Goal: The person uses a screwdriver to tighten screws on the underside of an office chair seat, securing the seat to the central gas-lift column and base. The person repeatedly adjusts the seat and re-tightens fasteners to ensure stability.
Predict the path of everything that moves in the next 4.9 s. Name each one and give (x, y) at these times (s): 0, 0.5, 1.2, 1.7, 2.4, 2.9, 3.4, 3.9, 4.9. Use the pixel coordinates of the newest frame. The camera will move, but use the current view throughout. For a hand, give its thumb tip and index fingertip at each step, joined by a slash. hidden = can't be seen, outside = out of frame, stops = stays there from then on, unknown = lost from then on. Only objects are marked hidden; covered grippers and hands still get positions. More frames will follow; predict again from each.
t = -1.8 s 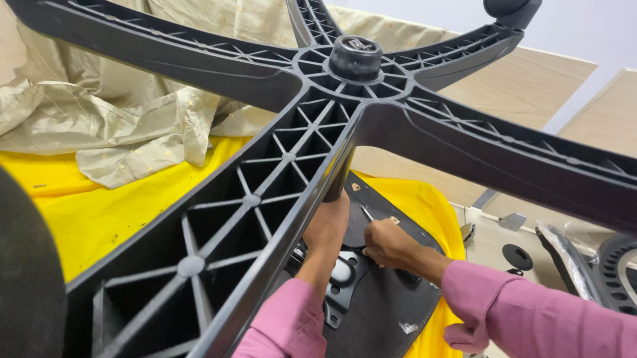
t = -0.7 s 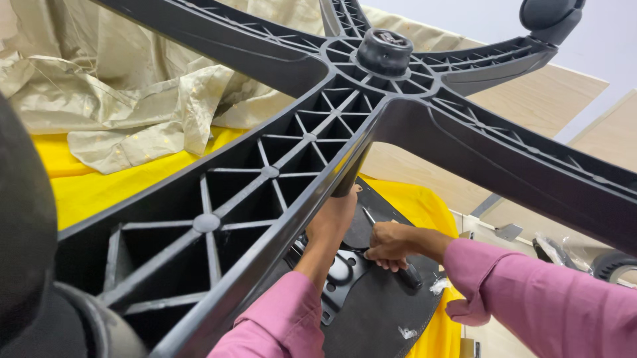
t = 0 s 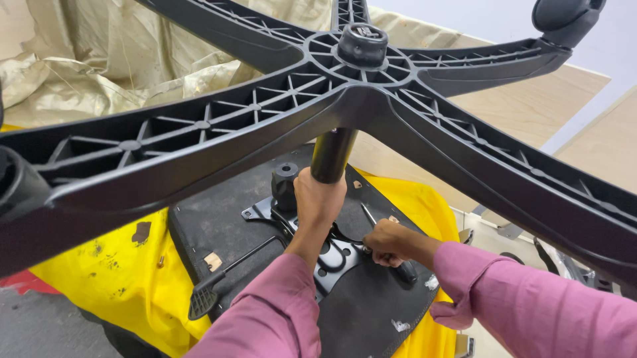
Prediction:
left hand: (339, 165)/(333, 177) (343, 168)/(338, 178) (346, 167)/(338, 175) (347, 162)/(338, 176) (342, 163)/(340, 179) (347, 167)/(342, 180) (412, 254)/(382, 217) (463, 324)/(462, 318) (431, 310)/(431, 304)
right hand: (370, 243)/(375, 257) (365, 238)/(368, 247) (365, 249)/(377, 259) (365, 250)/(379, 259) (362, 251)/(368, 257) (367, 256)/(377, 255) (480, 312)/(481, 317) outside outside

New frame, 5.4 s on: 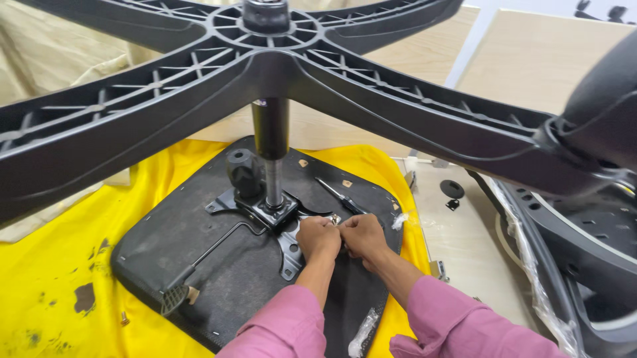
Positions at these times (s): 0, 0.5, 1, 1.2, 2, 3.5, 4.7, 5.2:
black-handled screwdriver: (344, 201) (344, 201) (344, 201) (349, 210) (372, 181) (363, 186) (344, 194) (339, 193)
left hand: (330, 224)/(332, 224) (336, 234)/(333, 233) (340, 237)/(334, 230) (337, 233)/(330, 228) (337, 240)/(328, 226) (336, 237)/(328, 223) (331, 232)/(326, 225) (334, 241)/(330, 231)
right hand: (335, 227)/(339, 234) (330, 228)/(334, 236) (338, 226)/(339, 235) (354, 214)/(361, 217) (386, 154)/(389, 150) (367, 170)/(385, 155) (352, 142)/(349, 173) (334, 136)/(342, 164)

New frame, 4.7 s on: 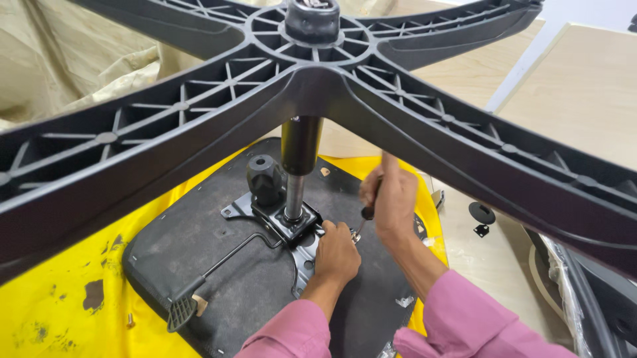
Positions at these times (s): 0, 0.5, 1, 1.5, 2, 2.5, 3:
black-handled screwdriver: (369, 209) (365, 208) (373, 201) (378, 205) (375, 201) stops
right hand: (382, 154)/(376, 186) (364, 146)/(370, 177) (387, 141)/(381, 155) (383, 136)/(382, 163) (378, 141)/(376, 159) (378, 135)/(377, 149) (372, 177)/(385, 176)

